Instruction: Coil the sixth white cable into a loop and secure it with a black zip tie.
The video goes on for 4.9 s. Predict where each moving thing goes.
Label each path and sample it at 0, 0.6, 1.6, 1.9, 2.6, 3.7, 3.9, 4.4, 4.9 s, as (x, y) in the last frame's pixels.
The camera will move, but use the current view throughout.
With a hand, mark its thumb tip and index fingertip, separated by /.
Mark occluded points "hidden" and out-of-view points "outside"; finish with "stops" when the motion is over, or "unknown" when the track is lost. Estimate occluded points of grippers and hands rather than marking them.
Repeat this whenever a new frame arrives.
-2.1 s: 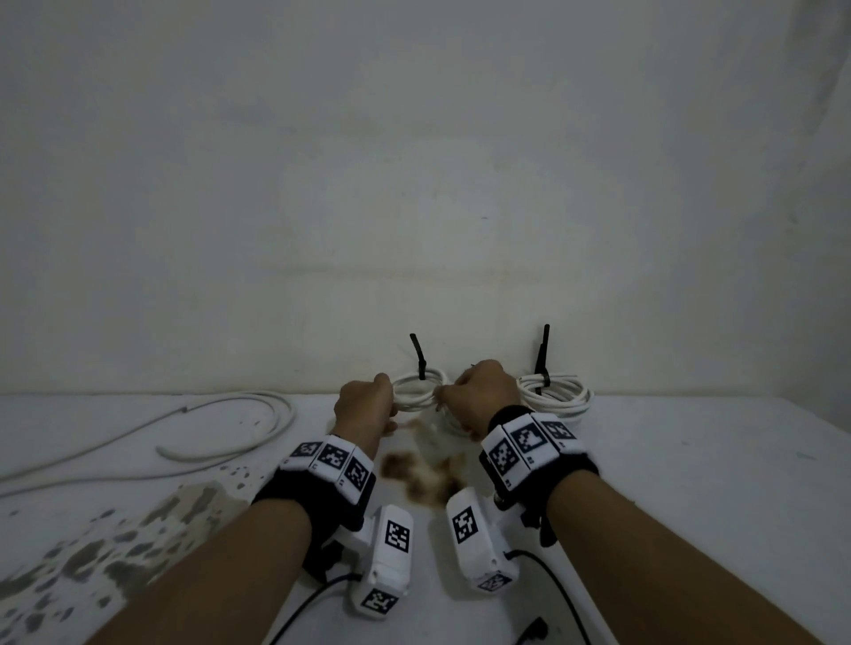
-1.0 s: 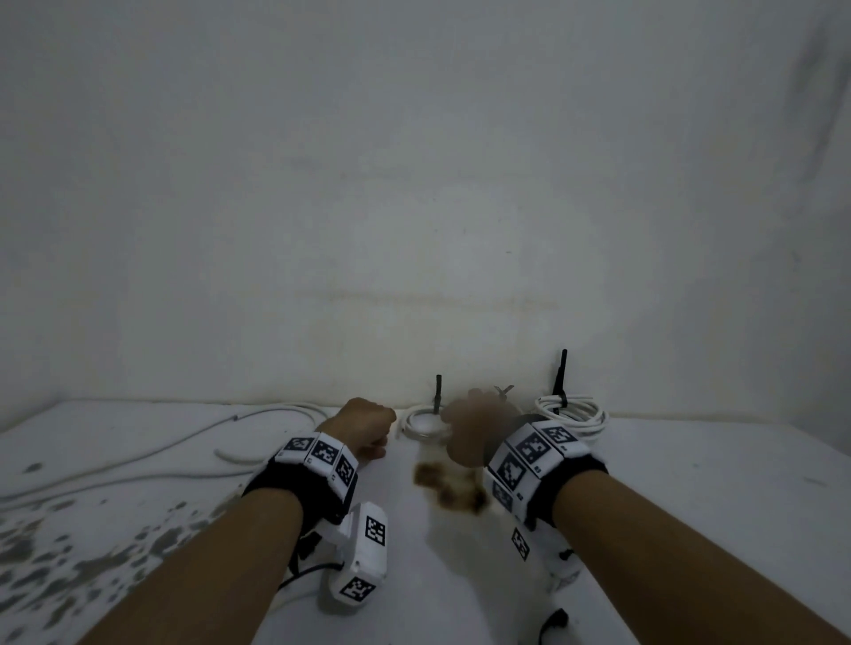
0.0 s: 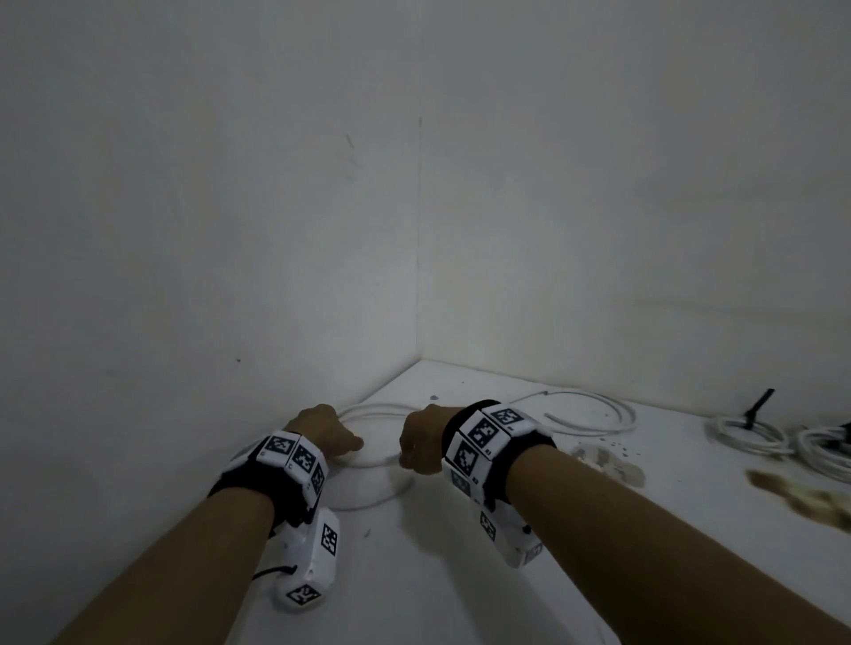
white cable: (372, 452) (408, 322) (799, 214) (750, 389) outside outside outside (826, 437) (799, 415)
left hand: (361, 440)/(332, 432) (372, 356)/(398, 335) (546, 242)/(575, 227) (635, 261)/(667, 262) (747, 346)/(741, 385) (753, 339)/(730, 386) (741, 338)/(722, 384) (654, 342)/(647, 380) (601, 348)/(597, 381)
right hand: (406, 460)/(420, 463) (448, 371)/(459, 324) (716, 289)/(723, 304) (658, 412)/(648, 426) outside (826, 386)/outside (827, 380)/outside (850, 365)/(846, 401) outside/(831, 373)

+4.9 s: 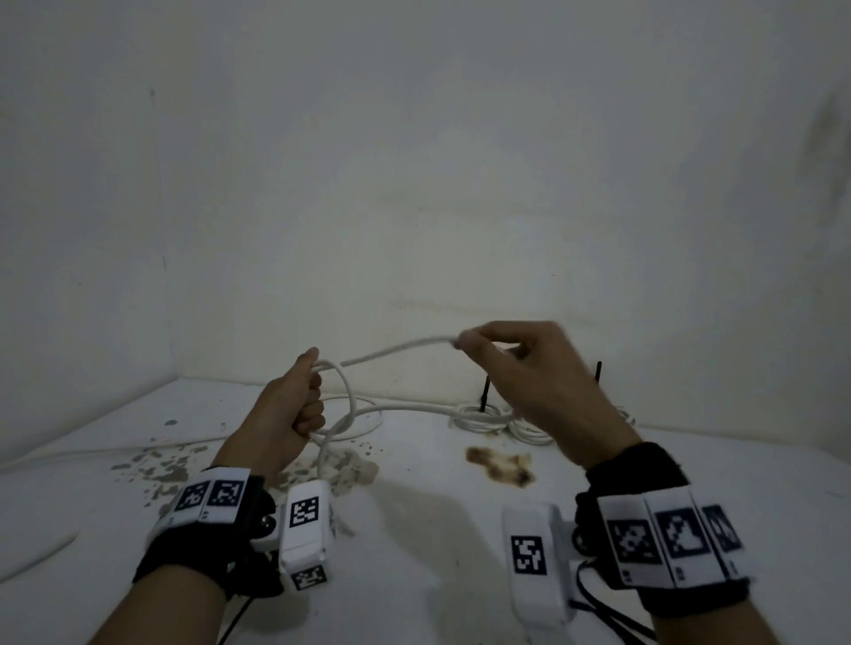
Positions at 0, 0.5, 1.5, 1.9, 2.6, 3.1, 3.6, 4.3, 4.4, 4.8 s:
white cable: (372, 392) (384, 381) (416, 365) (396, 374) (417, 402) (429, 409) (454, 421) (445, 440) (440, 431) (440, 398)
left hand: (322, 347)/(309, 381) (308, 342)/(294, 377) (318, 352)/(319, 351) (348, 353)/(353, 351) (366, 344)/(373, 337) (413, 355)/(443, 364) (449, 373)/(463, 395) (458, 354)/(439, 414) (446, 349)/(423, 402) (408, 326)/(392, 366)
right hand: (463, 332)/(457, 354) (524, 329)/(514, 329) (478, 364)/(477, 371) (455, 357)/(451, 399) (449, 349)/(440, 388) (457, 346)/(434, 373) (484, 341)/(477, 373) (491, 335)/(484, 372) (486, 341)/(489, 386) (484, 418)/(504, 409)

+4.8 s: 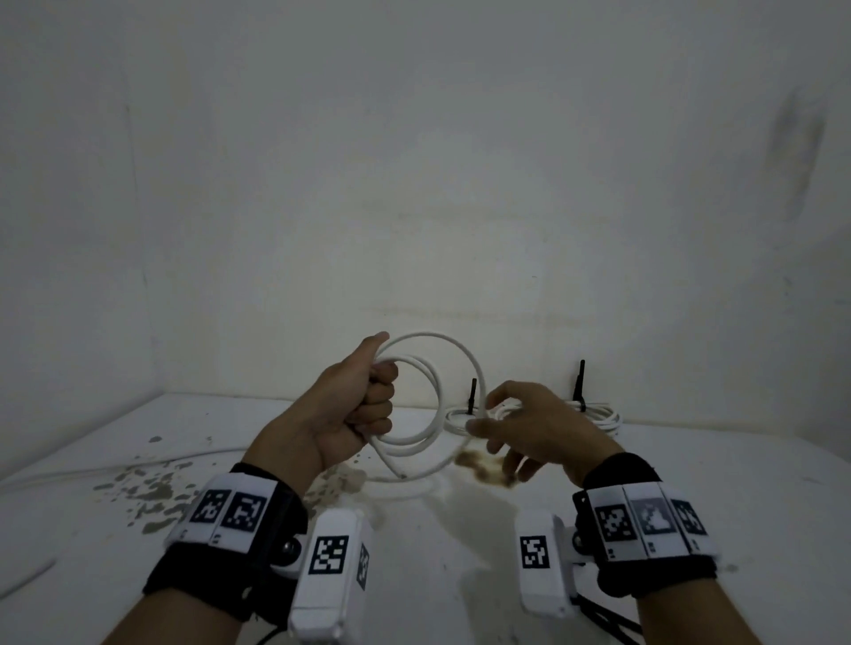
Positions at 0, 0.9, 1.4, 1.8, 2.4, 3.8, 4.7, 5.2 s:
white cable: (422, 403) (416, 406) (387, 393) (344, 387) (346, 390) (434, 427) (428, 417) (415, 426)
left hand: (387, 333)/(371, 374) (383, 351)/(394, 392) (352, 337)/(353, 375) (298, 335)/(290, 378) (290, 362)/(289, 362) (418, 346)/(425, 399) (414, 349)/(408, 390) (428, 349)/(396, 394)
right hand: (466, 421)/(486, 411) (439, 363)/(423, 401) (418, 417)/(419, 397) (482, 392)/(456, 380) (441, 410)/(412, 408) (444, 362)/(471, 362) (448, 399)/(452, 379) (426, 408)/(441, 436)

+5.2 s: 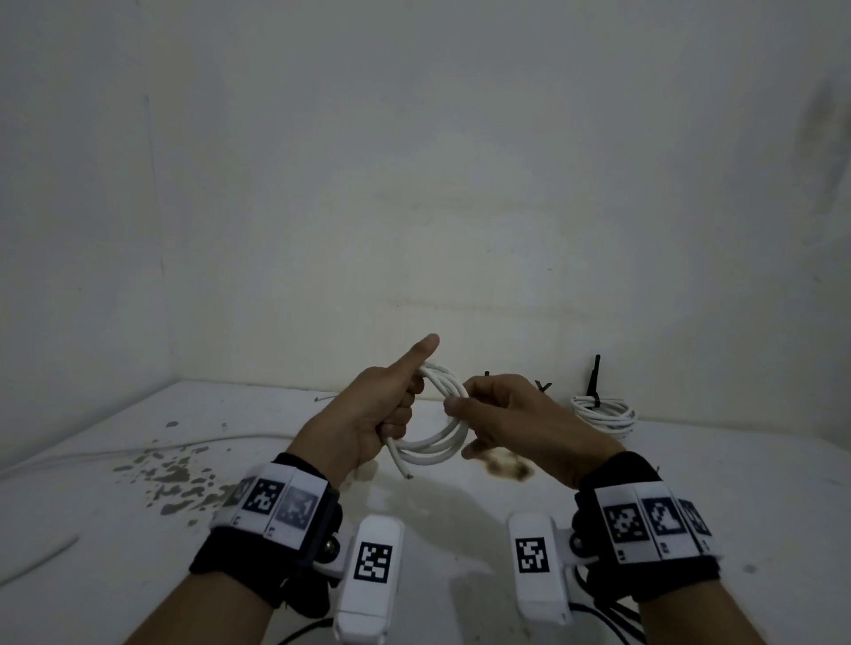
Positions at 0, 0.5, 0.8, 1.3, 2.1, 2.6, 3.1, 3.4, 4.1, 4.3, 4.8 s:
white cable: (428, 416) (409, 449) (433, 416) (464, 413) (454, 427) (469, 419) (450, 422) (459, 441) (587, 503) (612, 496) (563, 476)
black zip tie: hidden hidden hidden hidden hidden hidden hidden hidden (618, 606) (618, 606) (603, 543)
left hand: (443, 339)/(410, 384) (419, 348)/(416, 420) (433, 351)/(426, 396) (451, 357)/(429, 405) (451, 361)/(423, 405) (454, 357)/(419, 404) (440, 355)/(415, 394) (460, 380)/(428, 413) (589, 431)/(576, 469) (601, 426)/(591, 461) (558, 412)/(537, 450)
right hand: (440, 398)/(454, 426) (433, 398)/(427, 424) (452, 373)/(442, 389) (479, 368)/(482, 370) (458, 361)/(469, 385) (479, 352)/(493, 370) (462, 365)/(464, 377) (466, 376)/(459, 406) (696, 577)/(730, 606) (616, 583)/(641, 584) (606, 552)/(609, 548)

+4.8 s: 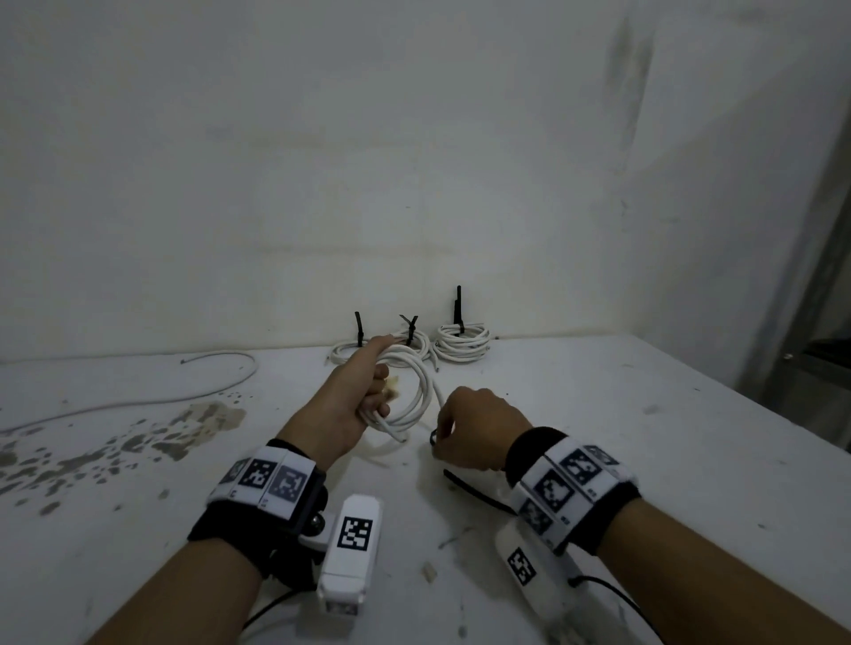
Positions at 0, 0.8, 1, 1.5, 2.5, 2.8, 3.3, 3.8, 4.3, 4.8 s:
white cable: (399, 390) (356, 348) (342, 352) (312, 330) (308, 352) (305, 350) (318, 345) (336, 364) (310, 356) (314, 360)
black zip tie: (435, 438) (376, 314) (352, 306) (299, 283) (328, 315) (322, 327) (329, 310) (336, 309) (302, 311) (320, 297)
left hand: (395, 337)/(373, 371) (346, 310)/(327, 331) (338, 308)/(320, 330) (303, 281)/(295, 295) (326, 307)/(338, 313) (331, 309)/(340, 320) (326, 282)/(329, 315) (338, 298)/(333, 327) (293, 287)/(294, 341) (305, 296)/(304, 339)
right hand: (437, 444)/(443, 441) (366, 340)/(374, 342) (351, 328)/(351, 333) (297, 288)/(315, 296) (339, 300)/(325, 287) (326, 314)/(323, 309) (333, 272)/(343, 288) (344, 256)/(349, 276) (304, 283)/(309, 299) (344, 241)/(352, 261)

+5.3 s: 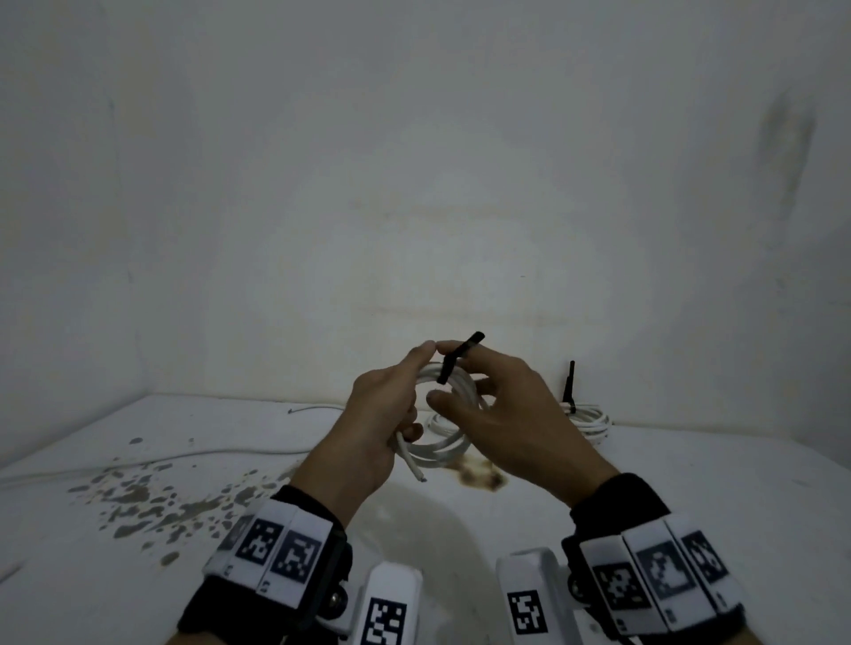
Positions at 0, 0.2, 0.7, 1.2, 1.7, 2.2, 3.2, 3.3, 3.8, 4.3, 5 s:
white cable: (441, 415) (441, 409) (454, 411) (470, 419) (421, 387) (423, 382) (452, 386) (447, 384) (436, 412) (451, 450) (438, 419)
black zip tie: (456, 355) (448, 344) (463, 343) (469, 350) (409, 314) (403, 304) (455, 326) (448, 317) (452, 345) (480, 388) (471, 386)
left hand: (432, 340)/(426, 373) (433, 341)/(429, 370) (434, 349)/(440, 369) (458, 352)/(465, 378) (403, 317)/(413, 355) (396, 313)/(417, 346) (427, 315)/(446, 349) (424, 313)/(440, 344) (426, 338)/(442, 375) (421, 404)/(436, 427) (412, 424)/(425, 420)
right hand: (436, 385)/(438, 341) (433, 378)/(436, 341) (440, 367)/(445, 356) (452, 369)/(457, 353) (484, 394)/(471, 400) (460, 411)/(458, 394) (471, 417)/(482, 393) (463, 424)/(473, 397) (460, 359)/(437, 381) (464, 415)/(454, 431) (461, 420)/(462, 418)

